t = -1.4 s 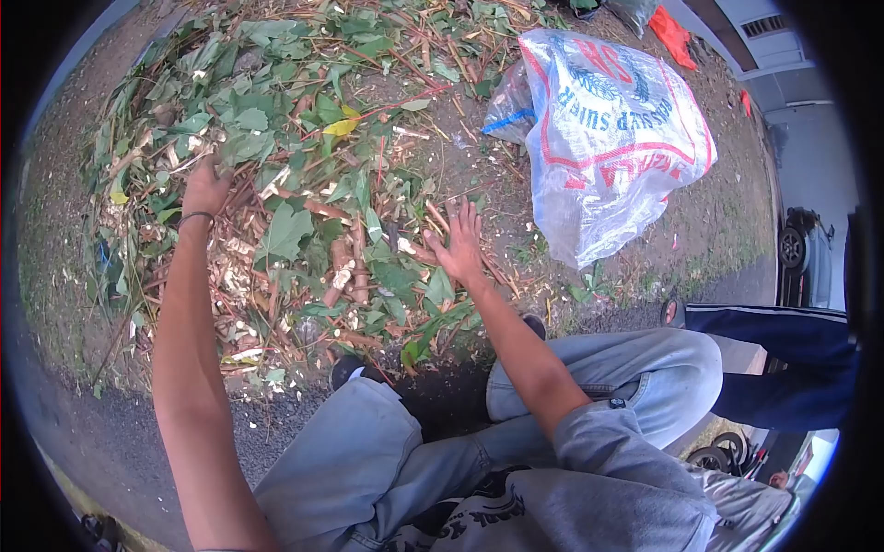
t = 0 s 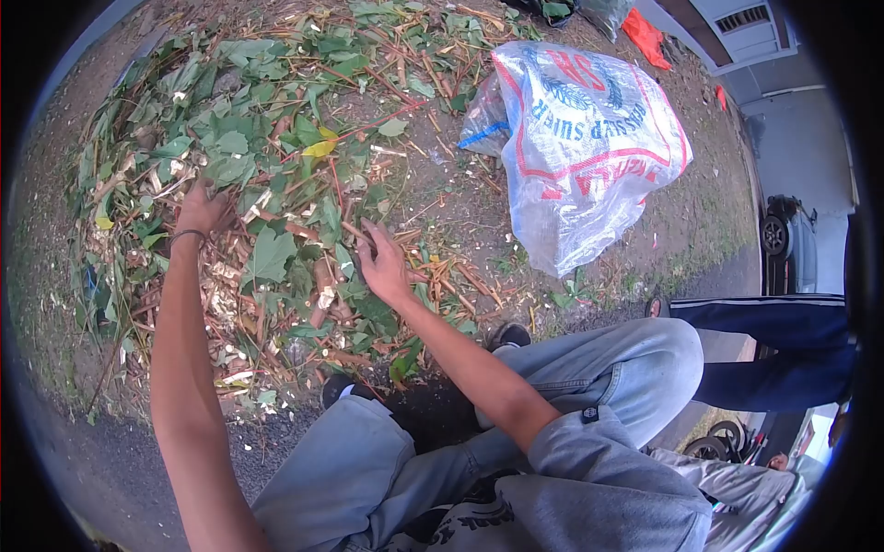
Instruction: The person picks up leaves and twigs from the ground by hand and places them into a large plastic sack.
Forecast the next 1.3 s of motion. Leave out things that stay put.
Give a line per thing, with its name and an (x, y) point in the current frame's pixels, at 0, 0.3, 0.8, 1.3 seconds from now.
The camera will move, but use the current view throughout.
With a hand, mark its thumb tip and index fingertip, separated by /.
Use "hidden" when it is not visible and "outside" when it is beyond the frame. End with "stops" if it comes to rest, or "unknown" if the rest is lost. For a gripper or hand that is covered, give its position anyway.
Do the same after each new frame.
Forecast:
bunch of green leaves and twigs: (287, 255) (290, 260) (276, 264) (267, 261)
left hand: (222, 194)/(207, 182) (204, 221)/(178, 206) (232, 228)/(195, 221) (225, 230)/(196, 219)
right hand: (364, 242)/(370, 220) (385, 237)/(405, 206) (306, 291)/(352, 243) (308, 298)/(323, 229)

